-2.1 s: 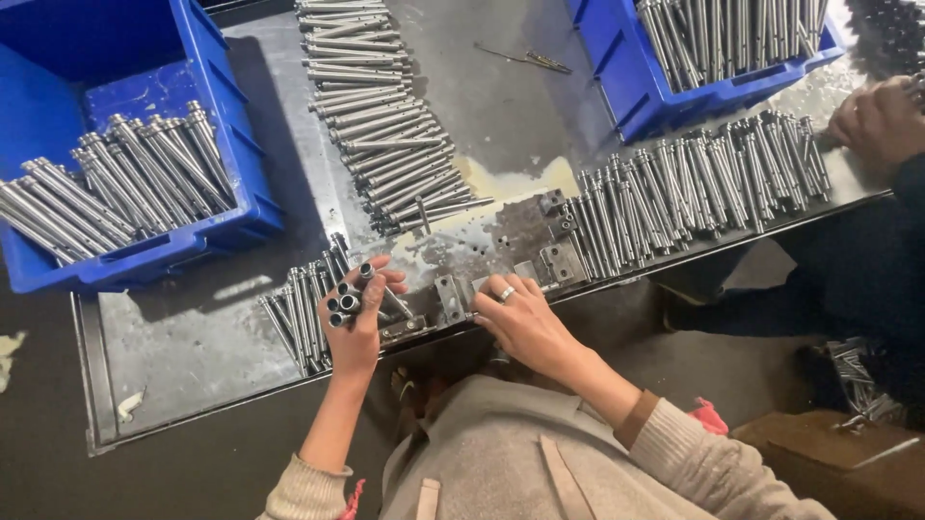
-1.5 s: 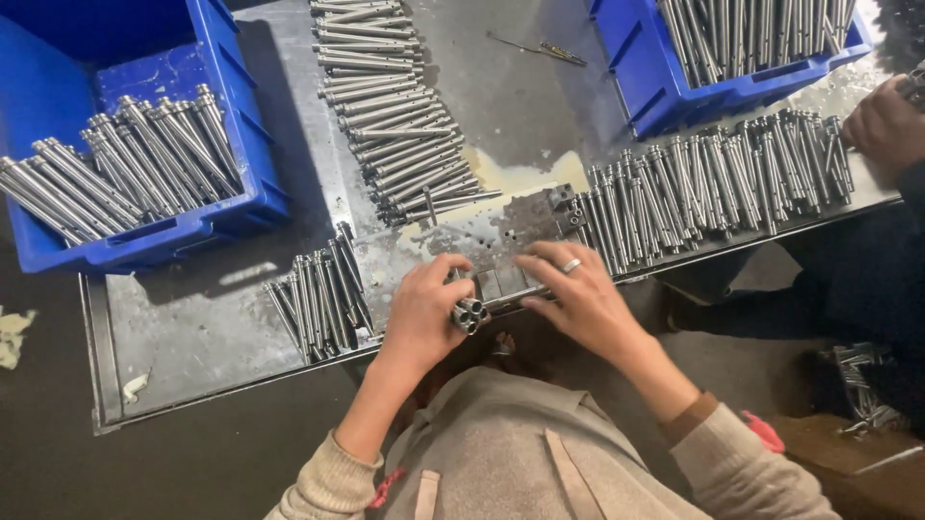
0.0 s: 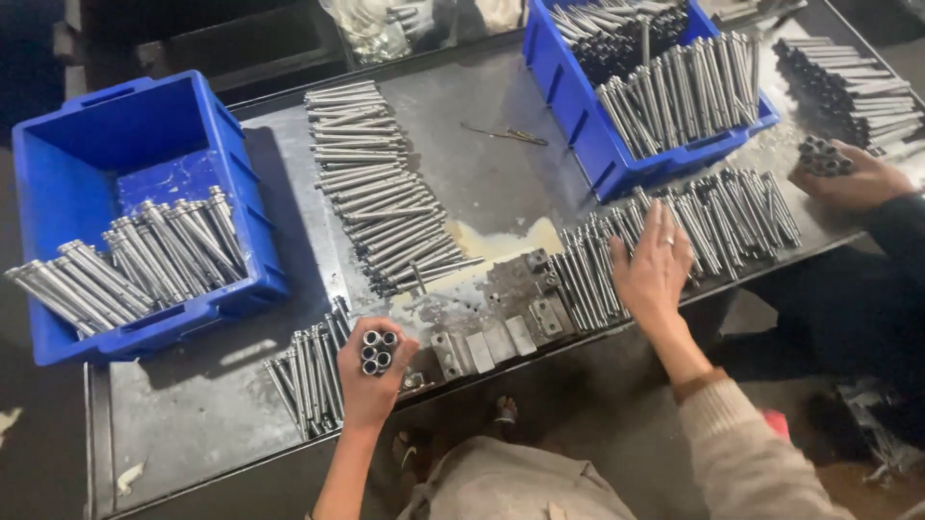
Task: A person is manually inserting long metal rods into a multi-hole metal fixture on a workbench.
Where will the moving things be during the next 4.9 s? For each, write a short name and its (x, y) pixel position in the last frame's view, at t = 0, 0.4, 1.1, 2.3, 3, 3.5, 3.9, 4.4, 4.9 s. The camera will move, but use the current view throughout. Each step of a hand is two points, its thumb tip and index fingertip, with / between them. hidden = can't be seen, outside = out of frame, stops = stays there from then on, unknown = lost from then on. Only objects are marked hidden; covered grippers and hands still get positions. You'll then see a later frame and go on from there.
small bunch of steel rods: (379, 352) (367, 351) (359, 346) (363, 342) (347, 371) (328, 361) (344, 365) (351, 351) (365, 350)
steel rod: hidden (432, 339) (405, 433) (494, 347) hidden hidden hidden hidden hidden
steel rod: hidden hidden hidden hidden hidden (407, 437) (401, 435) (426, 439) (499, 357)
left hand: (412, 338)/(401, 339) (391, 338)/(399, 333) (375, 333)/(392, 330) (380, 323)/(394, 317) (352, 342)/(389, 324) (333, 347)/(367, 323) (331, 363)/(382, 338) (343, 358)/(377, 317) (353, 357)/(383, 317)
right hand: (614, 238)/(656, 201) (423, 341)/(417, 342) (401, 409)/(389, 435) (459, 353)/(465, 350) (478, 322)/(468, 309) (400, 410)/(395, 441) (395, 410)/(396, 444) (408, 430)/(410, 428) (468, 370)/(474, 366)

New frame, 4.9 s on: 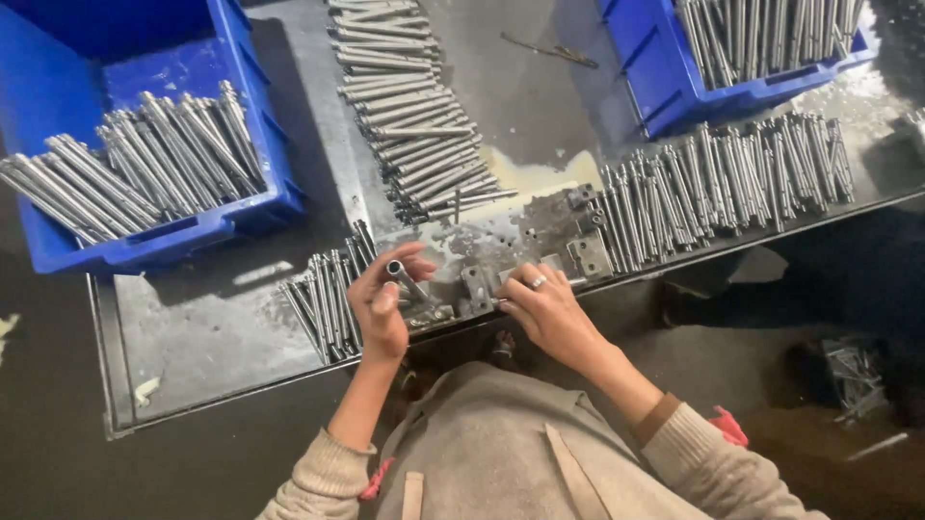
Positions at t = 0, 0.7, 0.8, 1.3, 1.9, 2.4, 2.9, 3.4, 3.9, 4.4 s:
small bunch of steel rods: (403, 280) (407, 281) (410, 277) (383, 295) (375, 275) (372, 275) (388, 278) (394, 280) (397, 281) (386, 302)
steel rod: (535, 293) (710, 168) hidden hidden hidden hidden hidden hidden hidden hidden
steel rod: hidden hidden hidden (436, 360) (437, 377) (457, 372) (532, 284) (533, 290) hidden hidden
left hand: (394, 286)/(420, 246) (394, 284)/(407, 230) (389, 289)/(405, 234) (359, 275)/(410, 253) (372, 276)/(408, 244) (368, 279)/(408, 252) (375, 272)/(415, 246) (377, 277)/(417, 250) (378, 283)/(403, 230) (366, 283)/(415, 241)
right hand: (501, 305)/(507, 302) (700, 153)/(745, 120) (697, 165)/(730, 133) (432, 344)/(415, 371) (427, 338)/(417, 370) (446, 355)/(445, 361) (501, 291)/(506, 289) (497, 298)/(504, 293) (672, 171)/(722, 134) (445, 300)/(438, 323)

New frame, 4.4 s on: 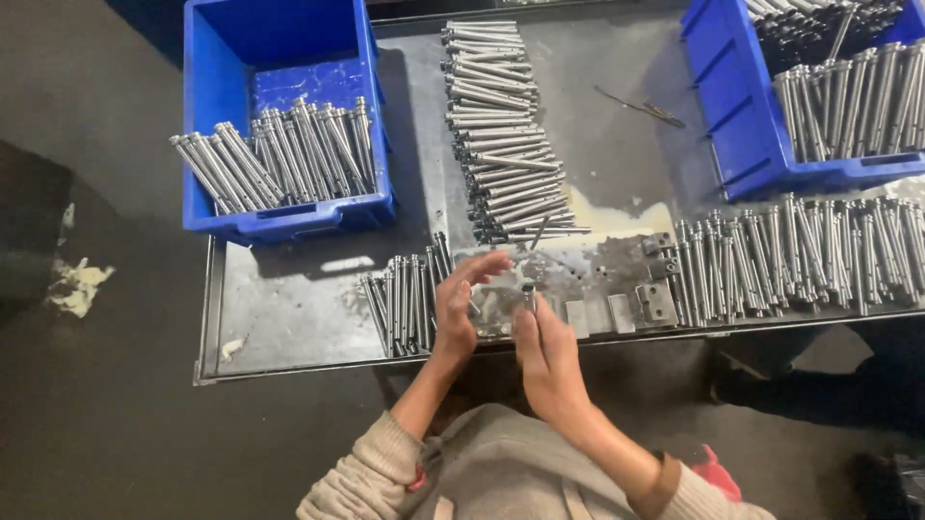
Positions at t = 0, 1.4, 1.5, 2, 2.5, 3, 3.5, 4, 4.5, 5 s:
small bunch of steel rods: (473, 305) (470, 305) (472, 305) (471, 301) (490, 285) hidden hidden hidden hidden hidden
steel rod: (530, 311) (533, 382) (592, 336) (613, 348) hidden hidden hidden hidden hidden hidden
steel rod: hidden hidden hidden hidden hidden (499, 383) (496, 388) (508, 372) (597, 330) (599, 326)
left hand: (461, 283)/(506, 255) (454, 271)/(503, 272) (457, 270)/(506, 271) (448, 274)/(495, 269) (479, 280)/(500, 263) (444, 287)/(500, 275) (450, 281)/(502, 277) (453, 281)/(501, 282) (448, 276)/(500, 276) (442, 280)/(490, 273)
right hand: (525, 314)/(513, 335) (525, 379)/(520, 382) (569, 336)/(562, 331) (572, 358)/(584, 358) (620, 272)/(616, 253) (492, 345)/(484, 377) (493, 343)/(485, 375) (503, 347)/(504, 385) (567, 335)/(569, 331) (562, 335)/(571, 332)

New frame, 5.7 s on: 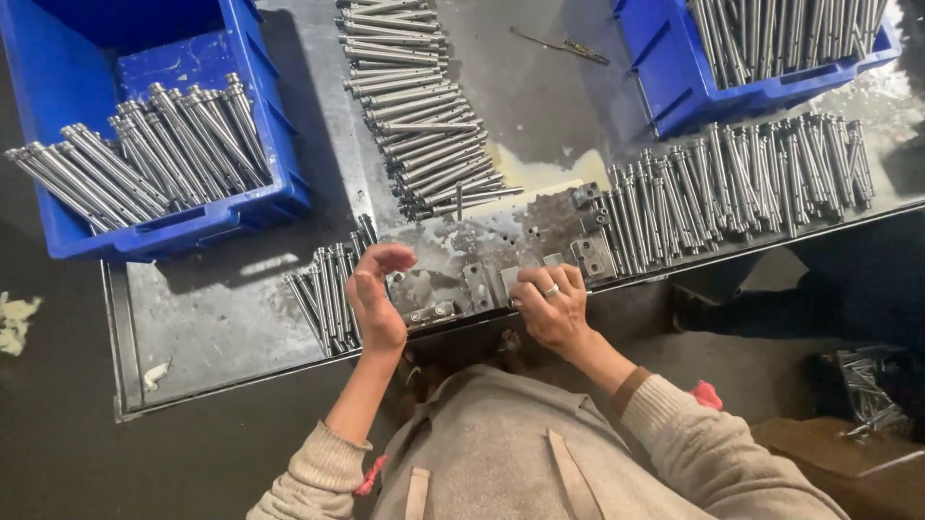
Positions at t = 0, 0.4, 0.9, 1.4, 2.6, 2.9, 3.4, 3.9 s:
large bunch of steel rods: hidden hidden hidden hidden (194, 148) (192, 154) (162, 159) (203, 211)
steel rod: (541, 299) (536, 328) (540, 292) (544, 323) hidden hidden hidden hidden
left hand: (353, 273)/(412, 256) (349, 273)/(409, 255) (350, 274)/(410, 256) (357, 275)/(414, 260) (239, 130)/(104, 128) (225, 135)/(115, 135) (190, 144)/(138, 150) (200, 194)/(189, 161)
right hand: (514, 306)/(514, 295) (516, 347)/(520, 327) (514, 302)/(511, 291) (508, 340)/(511, 333) (611, 214)/(603, 201) (584, 235)/(574, 226) (559, 260)/(549, 254) (471, 277)/(464, 265)

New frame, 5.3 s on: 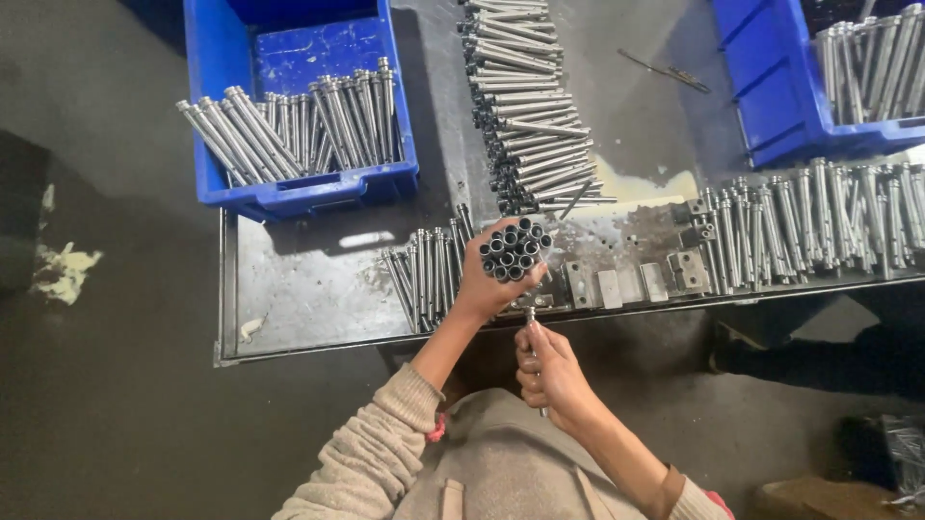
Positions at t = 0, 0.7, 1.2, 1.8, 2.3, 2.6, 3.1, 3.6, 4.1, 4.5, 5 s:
steel rod: (536, 357) (636, 307) (652, 325) hidden hidden hidden hidden hidden hidden hidden hidden
steel rod: hidden hidden hidden (553, 254) (621, 266) (532, 354) (535, 358) (598, 336) (633, 299) (631, 300) hidden
left hand: (546, 265)/(536, 241) (552, 268)/(540, 239) (550, 258)/(539, 240) (555, 273)/(537, 227) (557, 265)/(540, 222) (546, 262)/(534, 227) (544, 268)/(535, 234) (542, 269)/(532, 234) (557, 258)/(541, 229) (555, 259)/(536, 234) (562, 254)/(545, 233)
right hand: (531, 316)/(527, 352) (617, 310)/(612, 292) (611, 333)/(613, 330) (544, 282)/(547, 259) (627, 256)/(593, 261) (531, 319)/(515, 344) (530, 318)/(518, 344) (583, 339)/(579, 326) (596, 305)/(602, 305) (596, 304)/(601, 304) (749, 220)/(789, 187)

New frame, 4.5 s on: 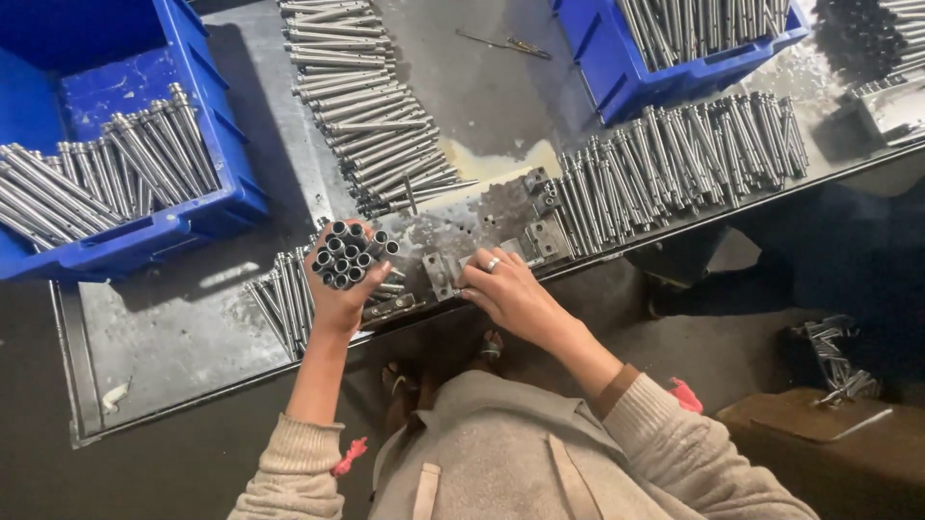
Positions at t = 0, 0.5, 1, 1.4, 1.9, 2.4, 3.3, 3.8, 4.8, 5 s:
large bunch of steel rods: (348, 256) (349, 253) (336, 258) (329, 258) (323, 257) (341, 248) (358, 258) (346, 262) stops
steel rod: hidden hidden (451, 237) (405, 353) (406, 364) (494, 278) hidden hidden hidden hidden
steel rod: hidden hidden hidden hidden hidden hidden (408, 251) (440, 329) (405, 350) (435, 352)
left hand: (393, 259)/(372, 237) (395, 253)/(376, 235) (383, 261)/(364, 242) (373, 259)/(357, 244) (360, 262)/(353, 251) (384, 250)/(369, 237) (401, 264)/(387, 245) (386, 264)/(373, 256) (384, 271)/(370, 259) (380, 267)/(368, 262)
right hand: (460, 292)/(469, 290) (584, 179)/(608, 140) (469, 230)/(459, 215) (401, 331)/(383, 357) (394, 327)/(396, 361) (468, 285)/(469, 281) (397, 263)/(390, 238) (434, 281)/(415, 306) (397, 337)/(393, 363) (425, 347)/(418, 351)

